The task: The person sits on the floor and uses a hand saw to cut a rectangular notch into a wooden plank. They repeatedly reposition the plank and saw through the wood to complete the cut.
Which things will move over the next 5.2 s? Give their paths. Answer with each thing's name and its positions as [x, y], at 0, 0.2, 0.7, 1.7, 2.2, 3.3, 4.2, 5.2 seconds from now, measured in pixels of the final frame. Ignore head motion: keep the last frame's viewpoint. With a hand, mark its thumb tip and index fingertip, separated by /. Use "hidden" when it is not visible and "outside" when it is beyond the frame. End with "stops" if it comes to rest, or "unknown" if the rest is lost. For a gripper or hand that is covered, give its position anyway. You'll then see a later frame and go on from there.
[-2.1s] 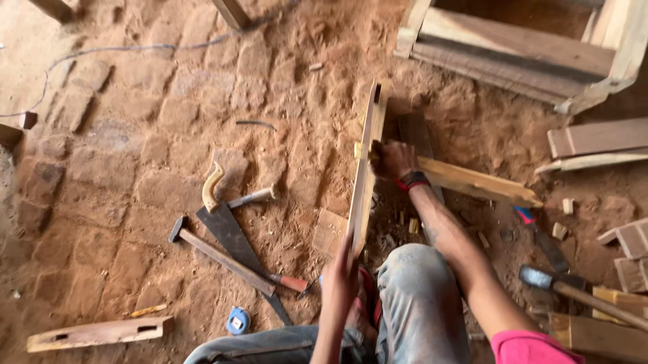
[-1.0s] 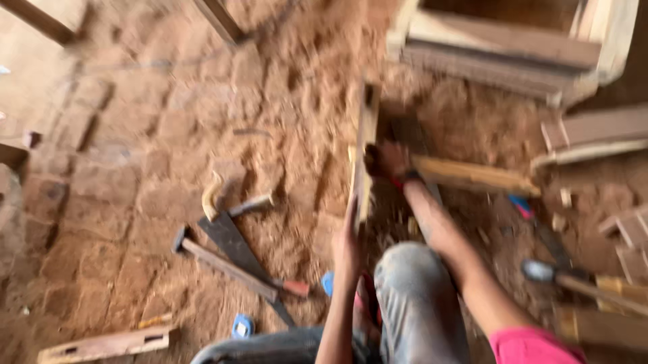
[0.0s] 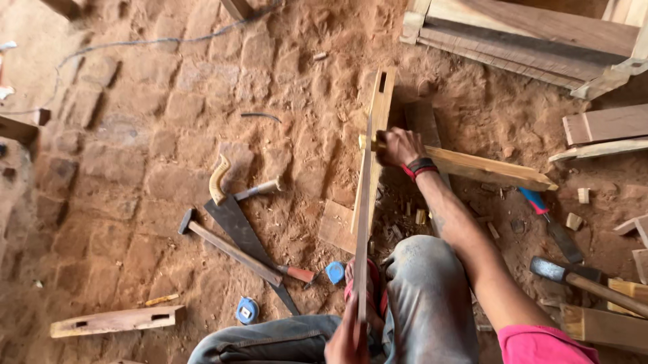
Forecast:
hand saw with pale handle: [363, 227] [370, 125] [365, 227] [372, 111] [364, 202] [372, 120] [365, 227] [366, 171]
left hand: [363, 310]/[354, 287] [375, 193]/[363, 166] [361, 318]/[351, 295] [373, 182]/[363, 153] [366, 287]/[356, 265] [376, 187]/[365, 154] [363, 322]/[357, 292] [370, 247]/[357, 216]
right hand: [377, 142]/[387, 142] [375, 150]/[379, 141] [378, 142]/[390, 141] [376, 151]/[376, 139] [373, 149]/[374, 130] [376, 155]/[378, 142] [382, 150]/[383, 136] [383, 144]/[384, 138]

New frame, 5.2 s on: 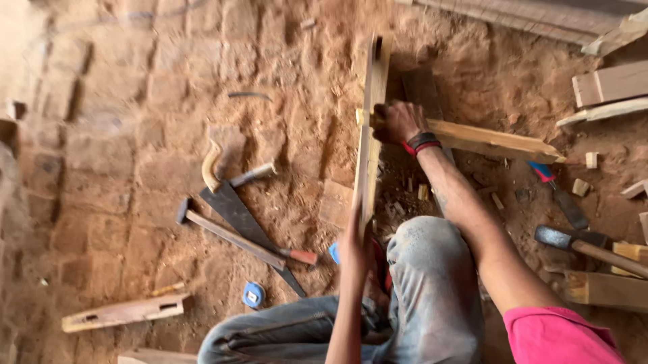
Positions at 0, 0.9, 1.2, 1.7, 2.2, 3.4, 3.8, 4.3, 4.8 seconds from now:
hand saw with pale handle: [363, 147] [371, 90] [365, 206] [366, 127] [367, 111] [356, 186] [356, 187] [365, 113] [365, 112]
left hand: [371, 224]/[356, 195] [372, 154]/[365, 117] [365, 305]/[354, 276] [368, 192]/[359, 164] [367, 178]/[358, 152] [358, 276]/[344, 251] [356, 278]/[342, 250] [366, 179]/[357, 148] [366, 179]/[356, 154]
right hand: [379, 117]/[380, 110] [377, 126]/[380, 113] [378, 126]/[382, 111] [374, 125]/[376, 115] [375, 126]/[375, 116] [376, 112]/[372, 91] [373, 114]/[371, 96] [374, 117]/[372, 100] [372, 119]/[370, 102]

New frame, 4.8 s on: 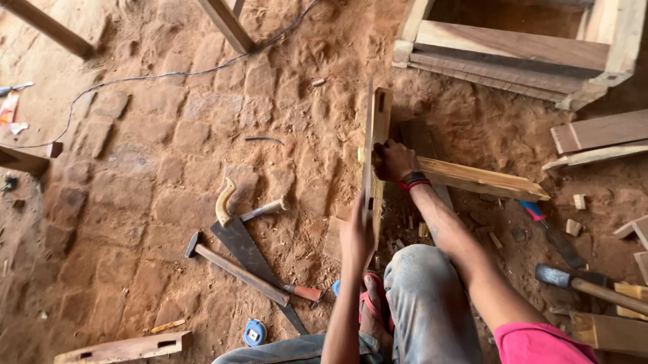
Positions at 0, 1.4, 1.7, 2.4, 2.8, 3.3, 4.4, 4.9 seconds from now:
hand saw with pale handle: [368, 157] [364, 169] [364, 190] [365, 190] [363, 193] [359, 239] [355, 232] [372, 128]
left hand: [369, 217]/[360, 193] [366, 231]/[356, 206] [368, 271]/[355, 242] [364, 263]/[355, 238] [367, 275]/[352, 245] [362, 315]/[350, 286] [355, 320]/[340, 293] [372, 184]/[363, 161]

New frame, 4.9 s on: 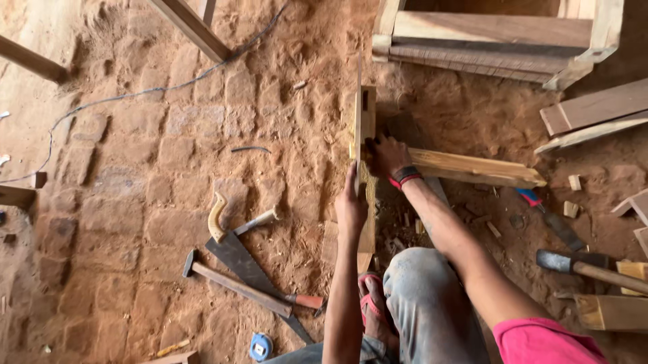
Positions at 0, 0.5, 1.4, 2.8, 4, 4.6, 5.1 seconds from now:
hand saw with pale handle: [357, 126] [356, 226] [355, 154] [303, 244] [303, 241] [303, 239] [342, 233]
wooden plank with tenon ends: [449, 166] [447, 166] [450, 165] [424, 209] [514, 82] [436, 152] [436, 156]
left hand: [363, 184]/[352, 161] [363, 297]/[350, 272] [360, 209]/[347, 186] [325, 309]/[311, 301] [327, 299]/[321, 293] [328, 299]/[318, 291] [357, 293]/[342, 274]
right hand: [367, 159]/[366, 142] [376, 154]/[367, 137] [374, 147]/[364, 132] outside [557, 57]/[548, 53] [391, 135]/[401, 129] [347, 161]/[353, 124]

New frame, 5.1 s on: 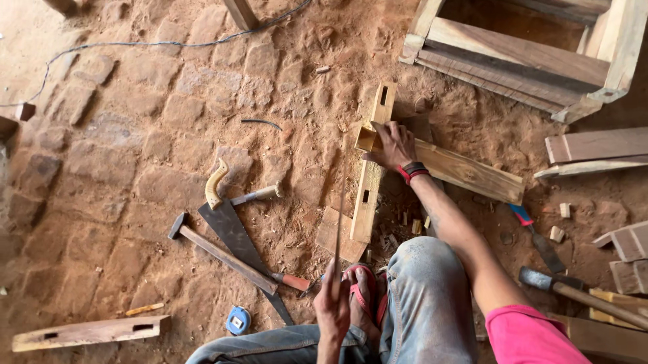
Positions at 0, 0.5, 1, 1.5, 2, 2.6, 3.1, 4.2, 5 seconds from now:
hand saw with pale handle: [339, 222] [333, 199] [340, 207] [359, 187] [367, 161] [363, 167] [366, 152] [371, 130] [369, 130]
left hand: [343, 283]/[332, 262] [341, 276]/[329, 258] [348, 272]/[337, 251] [354, 263]/[345, 237] [360, 232]/[350, 208] [358, 240]/[348, 216] [360, 226]/[350, 203] [365, 196]/[357, 171] [365, 196]/[355, 168]
right hand: [357, 153]/[369, 118] [365, 121]/[367, 122] [360, 167]/[373, 122] [372, 161]/[366, 133] [371, 165]/[366, 136] [372, 165]/[366, 139] [370, 165]/[365, 137] [369, 165]/[376, 127] [372, 165]/[375, 124]

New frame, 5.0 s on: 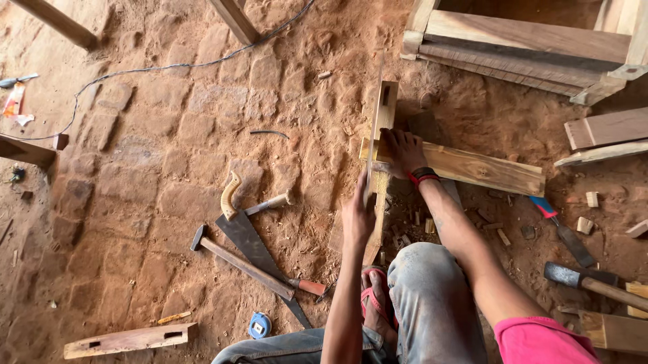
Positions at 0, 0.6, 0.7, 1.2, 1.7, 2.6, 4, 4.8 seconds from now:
hand saw with pale handle: [374, 131] [374, 127] [374, 128] [369, 169] [361, 236] [370, 155] [359, 200] [365, 169]
left hand: [375, 198]/[362, 171] [375, 188]/[365, 165] [374, 192]/[364, 166] [369, 238]/[360, 211] [359, 323]/[347, 296] [369, 225]/[360, 197] [359, 239]/[350, 213] [364, 219]/[359, 189]
right hand: [381, 166]/[381, 124] [380, 162]/[379, 122] [383, 163]/[378, 121] [386, 165]/[377, 124] [367, 169]/[378, 124] [383, 166]/[377, 123] [366, 158]/[375, 120] [372, 153]/[375, 122]

